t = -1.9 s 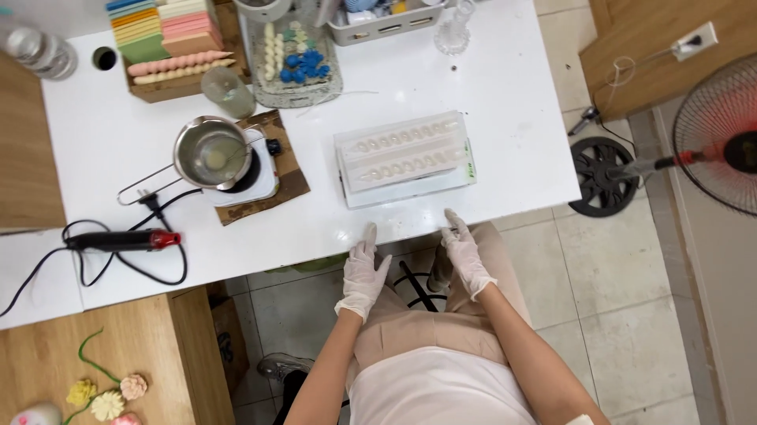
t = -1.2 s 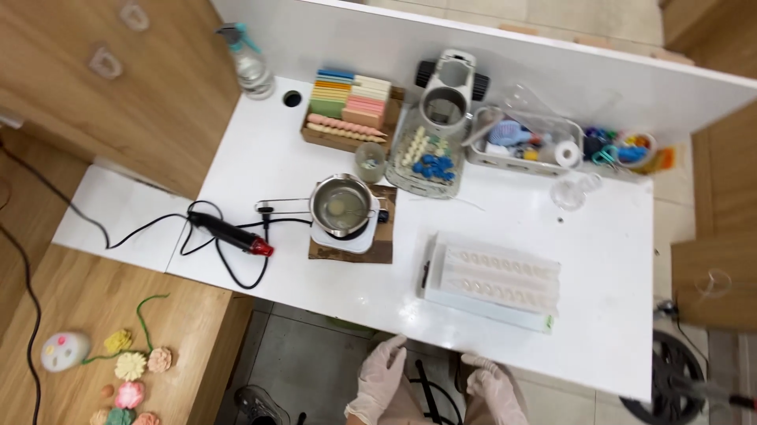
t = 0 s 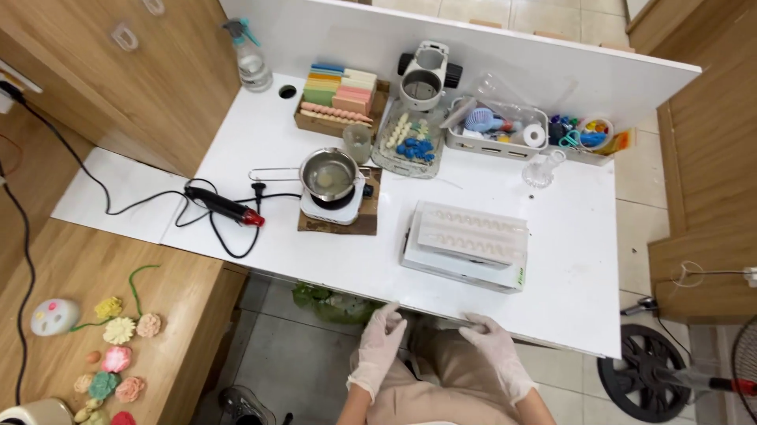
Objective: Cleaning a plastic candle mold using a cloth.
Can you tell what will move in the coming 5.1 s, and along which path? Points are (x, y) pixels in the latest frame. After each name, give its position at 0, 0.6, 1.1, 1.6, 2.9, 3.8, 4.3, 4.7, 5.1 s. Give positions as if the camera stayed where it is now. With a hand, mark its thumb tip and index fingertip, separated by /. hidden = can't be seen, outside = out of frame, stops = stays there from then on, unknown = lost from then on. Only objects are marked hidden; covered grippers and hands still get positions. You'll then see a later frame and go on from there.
left hand: (403, 324)/(397, 304) (429, 316)/(417, 281) (436, 318)/(422, 283) (434, 316)/(422, 279) (437, 318)/(424, 280) (437, 321)/(424, 281) stops
right hand: (463, 332)/(468, 319) (491, 313)/(482, 302) (468, 309)/(456, 298) (473, 309)/(463, 298) (447, 305)/(436, 293) (447, 310)/(443, 304) (449, 314)/(440, 308) (454, 308)/(440, 306) (459, 323)/(460, 294)

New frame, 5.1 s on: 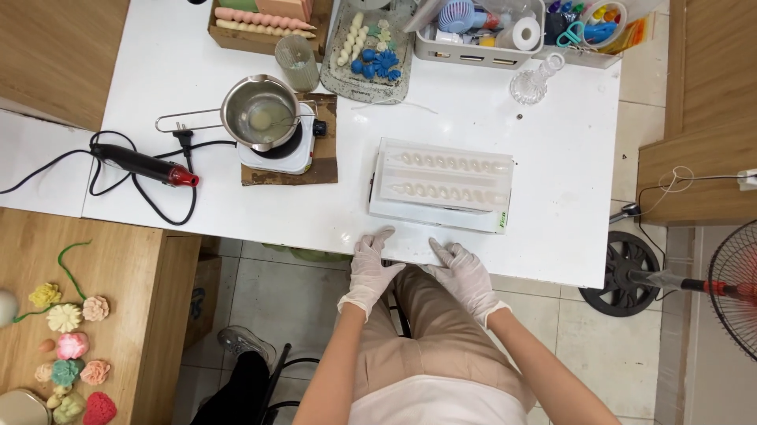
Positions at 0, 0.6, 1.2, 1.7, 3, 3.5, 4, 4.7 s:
left hand: (403, 269)/(392, 229) (411, 279)/(411, 249) (412, 281)/(403, 249) (412, 288)/(402, 254) (427, 265)/(433, 256) (426, 287)/(427, 278) (415, 281)/(415, 274) (361, 288)/(359, 283)
right hand: (430, 269)/(432, 239) (427, 272)/(425, 245) (419, 269)/(424, 247) (420, 264)/(422, 252) (533, 291)/(533, 292) (517, 236)/(522, 232) (488, 267)/(488, 265) (240, 102)/(255, 103)

